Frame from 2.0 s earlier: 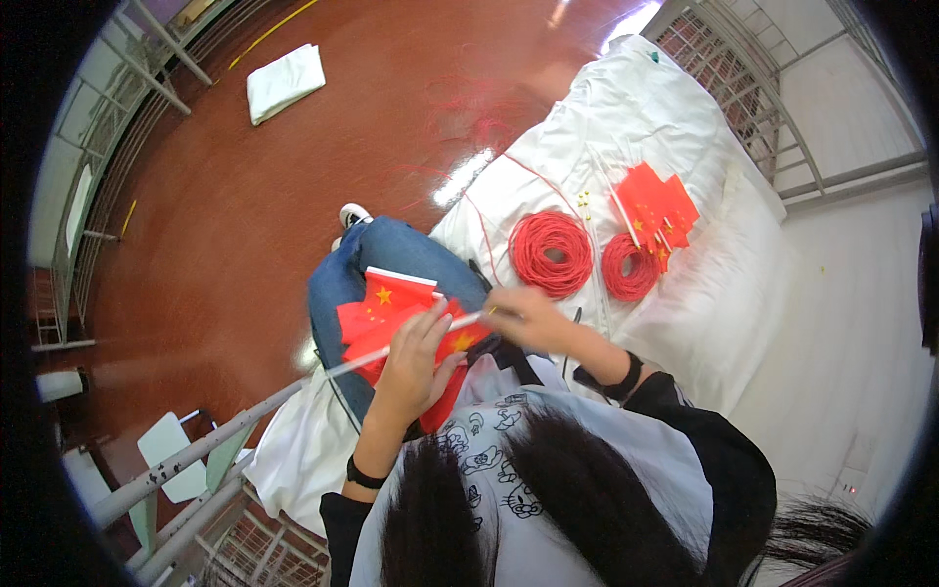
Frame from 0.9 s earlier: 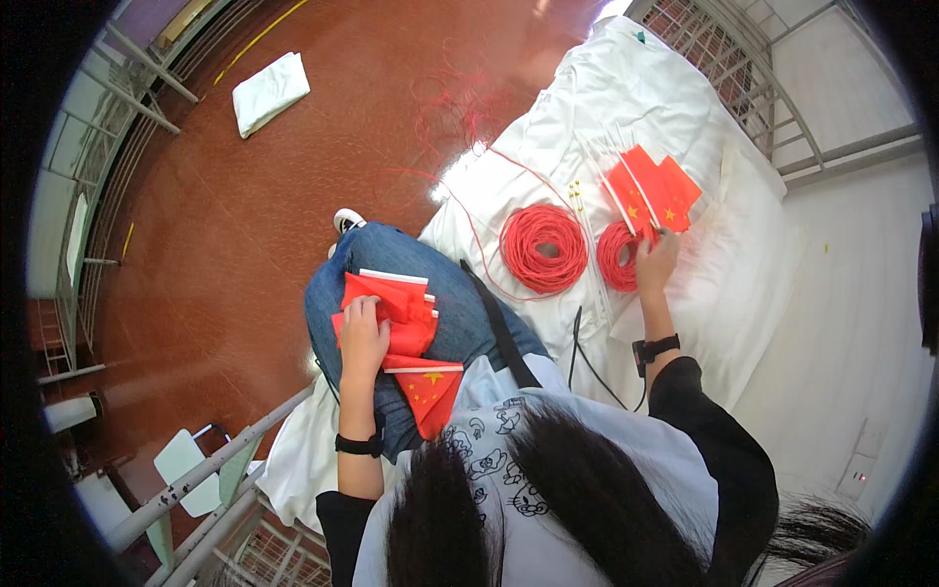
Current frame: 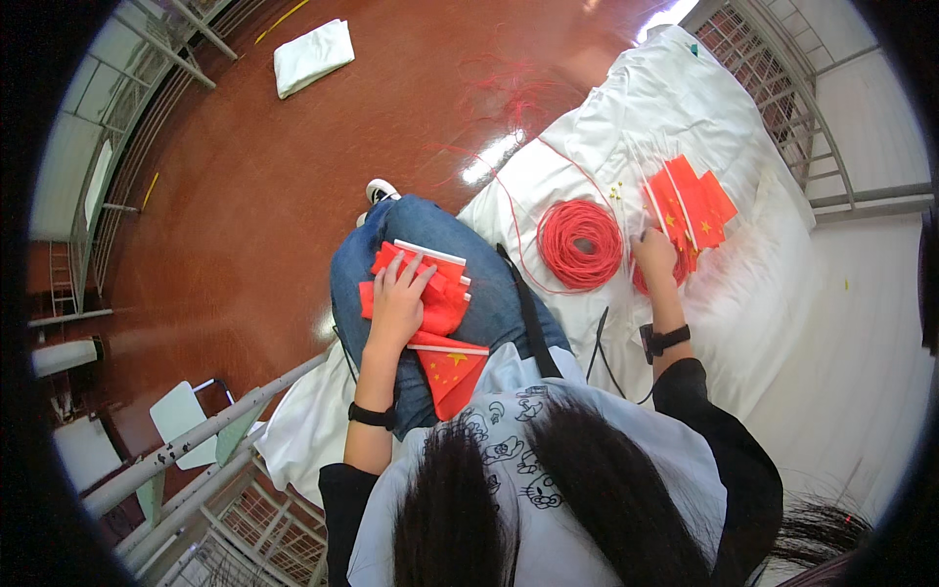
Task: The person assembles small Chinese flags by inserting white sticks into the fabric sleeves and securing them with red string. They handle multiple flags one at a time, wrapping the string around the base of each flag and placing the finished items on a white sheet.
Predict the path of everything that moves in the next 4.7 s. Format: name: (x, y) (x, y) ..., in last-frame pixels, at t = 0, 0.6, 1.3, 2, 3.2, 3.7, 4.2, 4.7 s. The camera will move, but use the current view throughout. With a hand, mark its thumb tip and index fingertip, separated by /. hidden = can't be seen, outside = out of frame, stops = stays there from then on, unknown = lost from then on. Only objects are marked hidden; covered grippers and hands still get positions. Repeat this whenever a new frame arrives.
small red Chinese flag: (434, 305) (400, 317) (418, 366) (440, 376) (405, 322) (411, 333) (431, 344) (459, 363)
white stick with gold tip: (628, 242) (532, 291) (479, 323) (455, 287) (531, 244) (540, 253) (474, 299) (410, 354)
left hand: (411, 296)/(428, 264) (379, 308)/(377, 304) (377, 331)/(399, 301) (443, 358)/(451, 353) (385, 330)/(382, 319) (400, 333)/(394, 323) (431, 339)/(420, 330) (463, 342)/(457, 320)
right hand: (636, 236)/(646, 240) (513, 311)/(503, 256) (445, 337)/(425, 296) (441, 305)/(428, 268) (649, 203)/(628, 204) (653, 199)/(633, 203) (552, 229)/(537, 194) (472, 323)/(476, 292)

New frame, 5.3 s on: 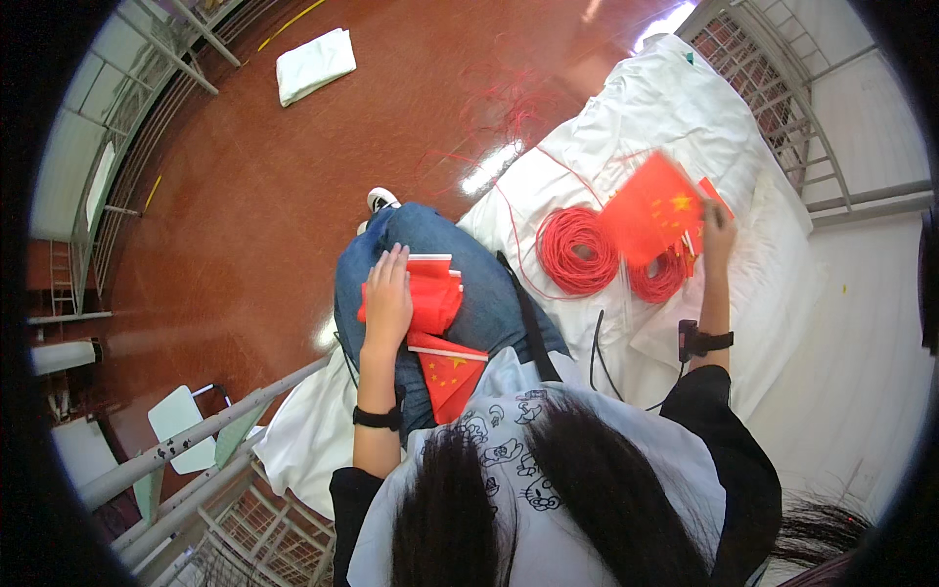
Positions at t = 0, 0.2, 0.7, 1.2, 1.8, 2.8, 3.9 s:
small red Chinese flag: (650, 210) (730, 176) (703, 209) (703, 209) (703, 209) (703, 209) hidden
white stick with gold tip: (684, 176) (762, 168) (686, 203) (686, 203) (686, 203) hidden hidden
small red Chinese flag: hidden hidden (430, 299) (431, 312) (429, 331) (417, 405) (367, 329)
white stick with gold tip: hidden hidden hidden hidden (629, 248) (480, 305) (545, 262)
left hand: (407, 278)/(407, 248) (407, 280)/(415, 252) (410, 288)/(412, 285) (417, 316)/(415, 297) (418, 328)/(417, 319) (414, 434)/(420, 423) (338, 342)/(344, 327)
right hand: (706, 203)/(704, 200) (762, 220)/(767, 213) (641, 245)/(643, 239) (633, 241)/(638, 239) (633, 240)/(640, 240) (486, 307)/(478, 300) (607, 250)/(590, 242)

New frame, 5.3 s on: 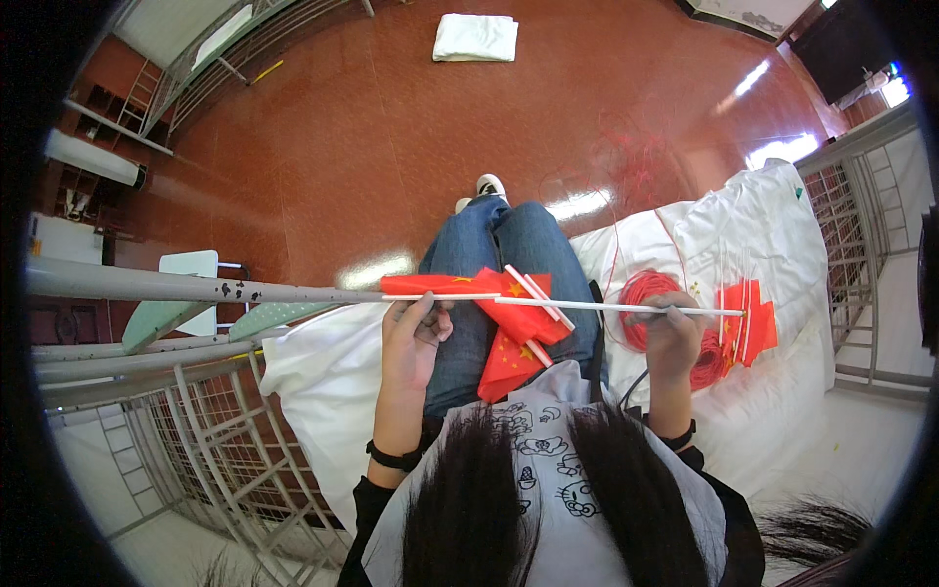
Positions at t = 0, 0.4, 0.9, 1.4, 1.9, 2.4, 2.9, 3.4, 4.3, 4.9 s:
white stick with gold tip: (619, 307) (614, 298) (613, 300) (620, 302) (629, 298) (630, 301) (630, 298) (626, 301) (637, 312) (638, 315)
left hand: (420, 293)/(432, 292) (410, 292)/(422, 289) (413, 293)/(425, 288) (422, 290)/(434, 290) (434, 293)/(442, 285) (443, 300)/(446, 288) (441, 294)/(444, 282) stops
right hand: (674, 314)/(660, 301) (669, 299)/(655, 290) (666, 300)/(652, 292) (671, 307)/(660, 297) (670, 307)/(657, 295) (673, 308)/(657, 298) (675, 314)/(657, 303) (676, 314)/(657, 307) (683, 327)/(665, 317) (682, 334)/(659, 329)

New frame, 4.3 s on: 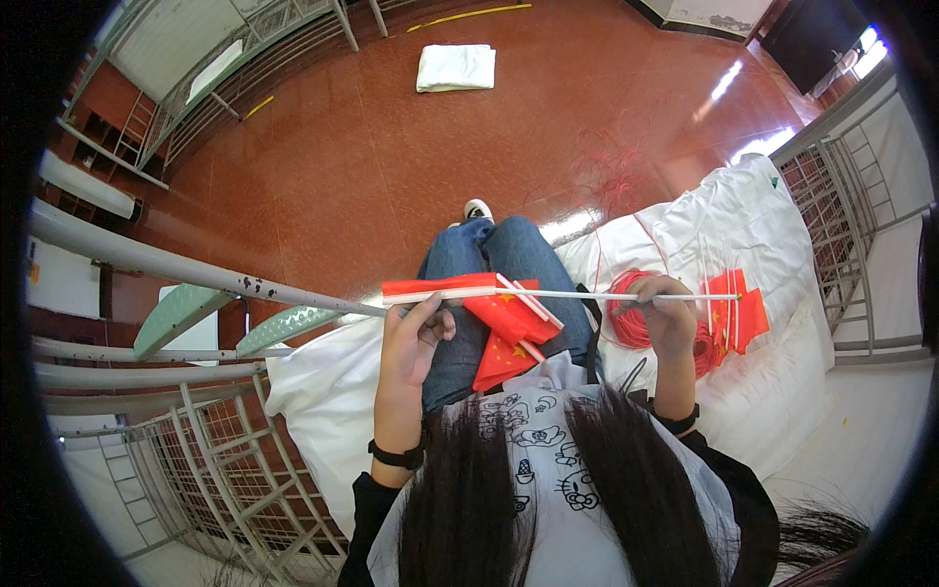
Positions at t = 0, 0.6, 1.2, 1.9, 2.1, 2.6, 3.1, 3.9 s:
small red Chinese flag: (437, 288) (439, 287) (447, 285) (450, 281) (490, 283) (520, 280) (725, 289) (744, 319)
white stick with gold tip: (616, 296) (617, 298) (615, 302) (531, 286) (445, 286) (465, 252) (750, 289) (735, 309)
left hand: (431, 294)/(438, 292) (432, 291)/(440, 291) (442, 290)/(450, 291) (450, 286)/(459, 288) (486, 290)/(491, 291) (521, 294)/(527, 302) (503, 314)/(509, 298) (507, 305)/(513, 302)
right hand: (660, 304)/(643, 298) (660, 311)/(638, 309) (659, 317)/(635, 312) (657, 252)/(628, 225) (539, 301)/(547, 251) (544, 327)/(559, 316) (755, 318)/(753, 320) (677, 326)/(681, 331)

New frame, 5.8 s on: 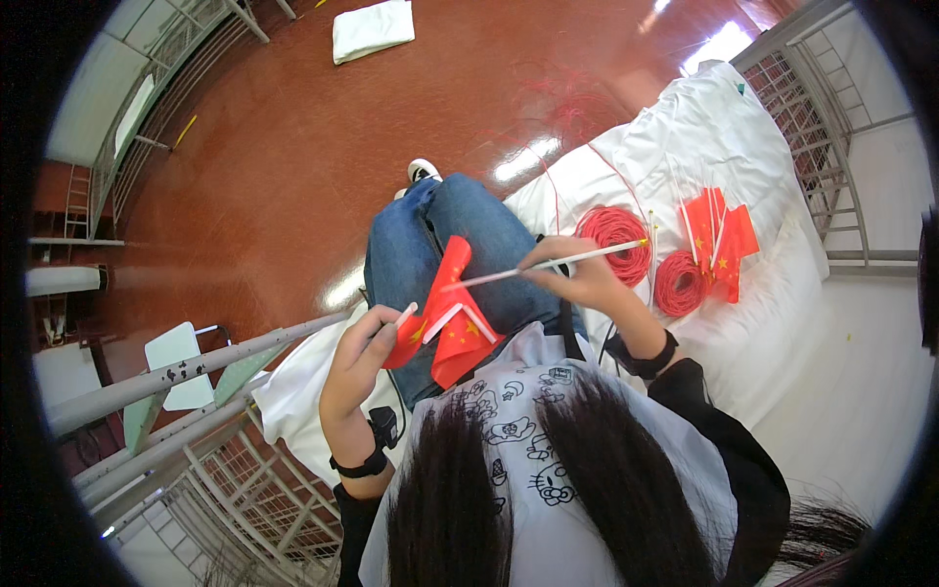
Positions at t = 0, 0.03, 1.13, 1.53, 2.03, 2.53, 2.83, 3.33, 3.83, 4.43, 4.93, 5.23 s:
small red Chinese flag: (406, 339) (406, 340) (353, 310) (412, 270) (421, 272) (461, 341) (477, 342) (487, 340) (509, 337) (684, 212) (774, 234) (741, 231)
white stick with gold tip: (546, 266) (535, 271) (582, 221) (595, 237) (599, 242) (611, 259) (578, 266) (445, 333) (444, 338) (708, 174) (774, 219) hidden
small red Chinese flag: hidden hidden (474, 283) (474, 283) (474, 283) (474, 283) (474, 283) (474, 283) (474, 283) (478, 303) (475, 300) (473, 294)
left hand: (394, 326)/(407, 330) (393, 327)/(405, 330) (389, 293)/(392, 281) (427, 288)/(426, 278) (433, 290)/(430, 281) (468, 327)/(470, 315) (480, 329)/(482, 319) (491, 323)/(490, 314) (507, 326)/(505, 312) (471, 303)/(473, 297) (481, 340)/(495, 319) (502, 363)/(530, 334)
right hand: (533, 275)/(528, 267) (523, 281)/(517, 273) (598, 224)/(588, 217) (645, 232)/(632, 223) (646, 234)/(631, 229) (657, 227)/(643, 238) (567, 276)/(545, 253) (532, 289)/(514, 256) (530, 318)/(537, 306) (764, 227)/(751, 227) (774, 267)/(778, 260) (700, 264)/(711, 257)

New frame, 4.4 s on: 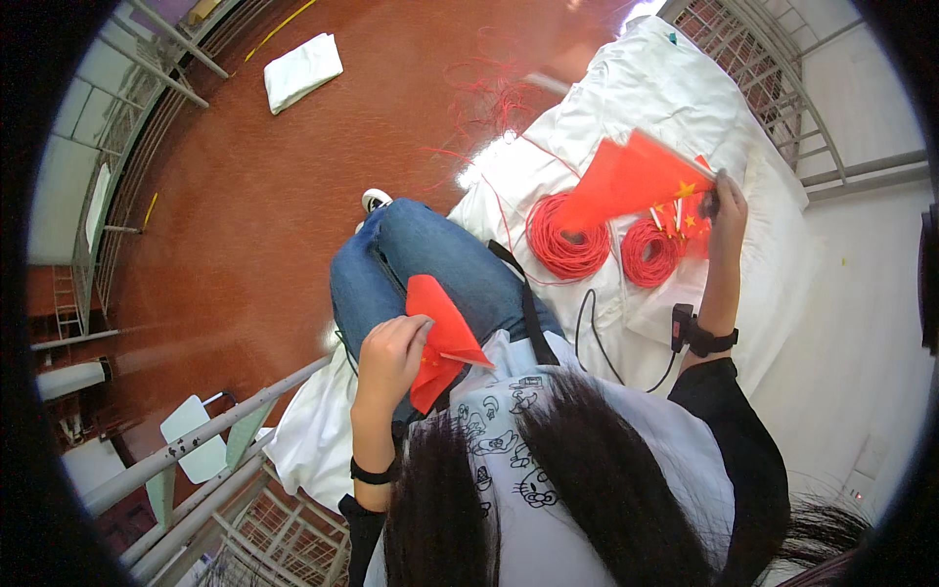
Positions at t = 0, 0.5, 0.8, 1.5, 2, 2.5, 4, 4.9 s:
small red Chinese flag: (631, 182) (736, 179) (702, 184) (702, 184) (702, 184) (702, 184) hidden hidden
white stick with gold tip: (646, 136) (732, 164) hidden hidden hidden hidden hidden hidden
small red Chinese flag: (443, 323) (440, 320) (438, 315) (391, 325) (390, 327) (406, 318) (423, 304) (445, 315)
white stick with gold tip: hidden hidden hidden (611, 246) (632, 225) (576, 175) (532, 216) (547, 237)
white stick with gold tip: hidden hidden hidden hidden (636, 234) (591, 200) (592, 221) (611, 211)
left hand: (424, 329)/(425, 323) (445, 362)/(453, 338) (472, 378)/(492, 344) (359, 331)/(355, 334) (368, 355)/(357, 352) (381, 313)/(370, 308) (387, 339)/(384, 332) (410, 342)/(401, 337)
right hand: (719, 176)/(705, 179) (744, 213)/(747, 204) (666, 228)/(676, 218) (614, 236)/(619, 236) (629, 199)/(632, 203) (579, 184)/(571, 182) (593, 178)/(575, 172) (622, 193)/(599, 193)

